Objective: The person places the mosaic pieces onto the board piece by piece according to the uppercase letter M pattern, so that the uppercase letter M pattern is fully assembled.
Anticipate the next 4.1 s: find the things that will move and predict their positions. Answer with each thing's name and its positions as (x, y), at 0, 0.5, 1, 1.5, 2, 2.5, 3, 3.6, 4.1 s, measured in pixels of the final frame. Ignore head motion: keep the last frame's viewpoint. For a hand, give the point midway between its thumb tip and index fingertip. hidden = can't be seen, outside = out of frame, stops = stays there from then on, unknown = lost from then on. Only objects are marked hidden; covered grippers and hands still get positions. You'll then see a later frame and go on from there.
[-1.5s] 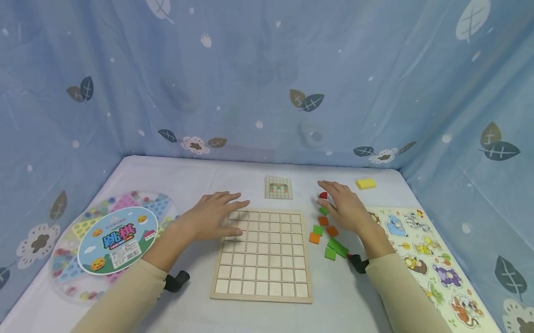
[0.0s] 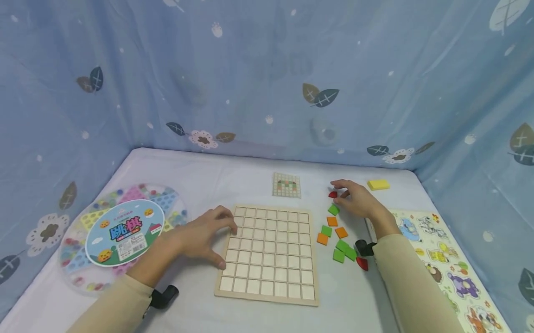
red quarter-circle mosaic piece: (333, 194) (332, 196) (331, 195) (326, 199) (315, 202) (299, 207) (283, 211) (263, 220) (255, 223)
right hand: (335, 193) (335, 198) (333, 198) (327, 203) (316, 205) (300, 210) (284, 215) (263, 224) (254, 227)

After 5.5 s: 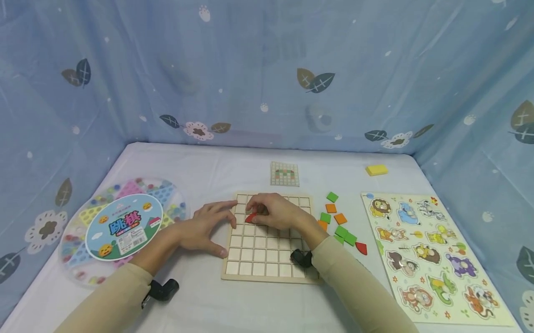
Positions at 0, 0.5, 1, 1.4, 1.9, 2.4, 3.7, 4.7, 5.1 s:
right hand: (249, 217) (252, 217) (252, 222) (254, 219) (267, 224) (289, 225) (332, 213) (326, 219) (327, 213)

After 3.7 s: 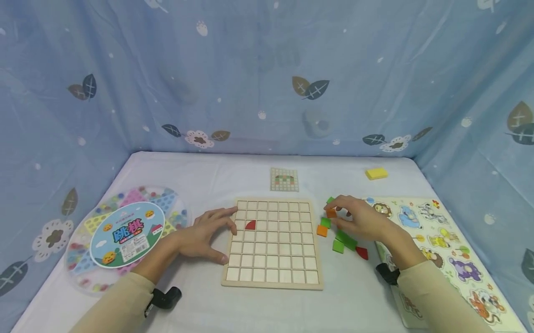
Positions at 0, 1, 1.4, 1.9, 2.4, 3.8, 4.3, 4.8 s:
green square mosaic piece: (325, 223) (325, 221) (324, 215) (318, 210) (298, 210) (267, 217) (261, 220) (261, 222)
right hand: (331, 217) (325, 223) (325, 217) (319, 213) (299, 213) (266, 220) (261, 223) (260, 224)

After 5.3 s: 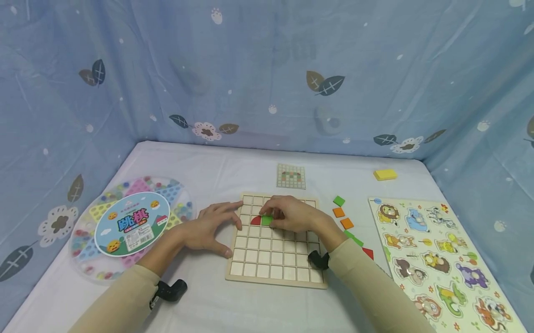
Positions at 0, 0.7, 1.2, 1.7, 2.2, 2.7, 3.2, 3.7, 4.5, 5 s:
orange square mosaic piece: (327, 230) (327, 230) (327, 230) (327, 230) (327, 230) (327, 230) (327, 229) (327, 223) (311, 209) (296, 206)
right hand: (266, 221) (268, 219) (278, 221) (300, 221) (316, 220) (325, 225) (327, 228) (328, 223) (312, 212) (298, 209)

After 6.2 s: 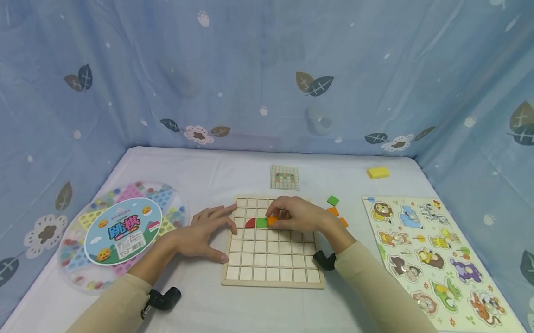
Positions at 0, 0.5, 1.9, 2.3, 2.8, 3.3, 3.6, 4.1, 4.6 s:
right hand: (271, 223) (271, 225) (309, 216) (321, 218) (329, 221) (338, 231) stops

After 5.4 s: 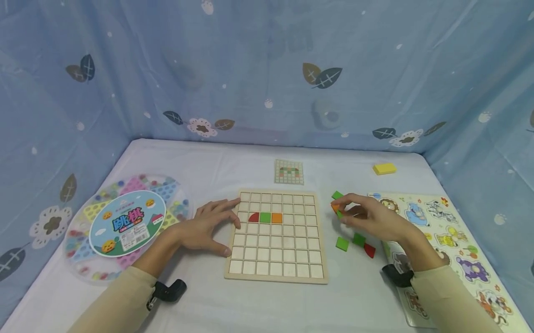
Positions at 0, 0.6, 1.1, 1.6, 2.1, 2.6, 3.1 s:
green square mosaic piece: (340, 215) (329, 207) (318, 205) (306, 206) (296, 212) (291, 215) (288, 217)
right hand: (341, 215) (331, 210) (319, 207) (307, 209) (295, 213) (288, 216) (285, 218)

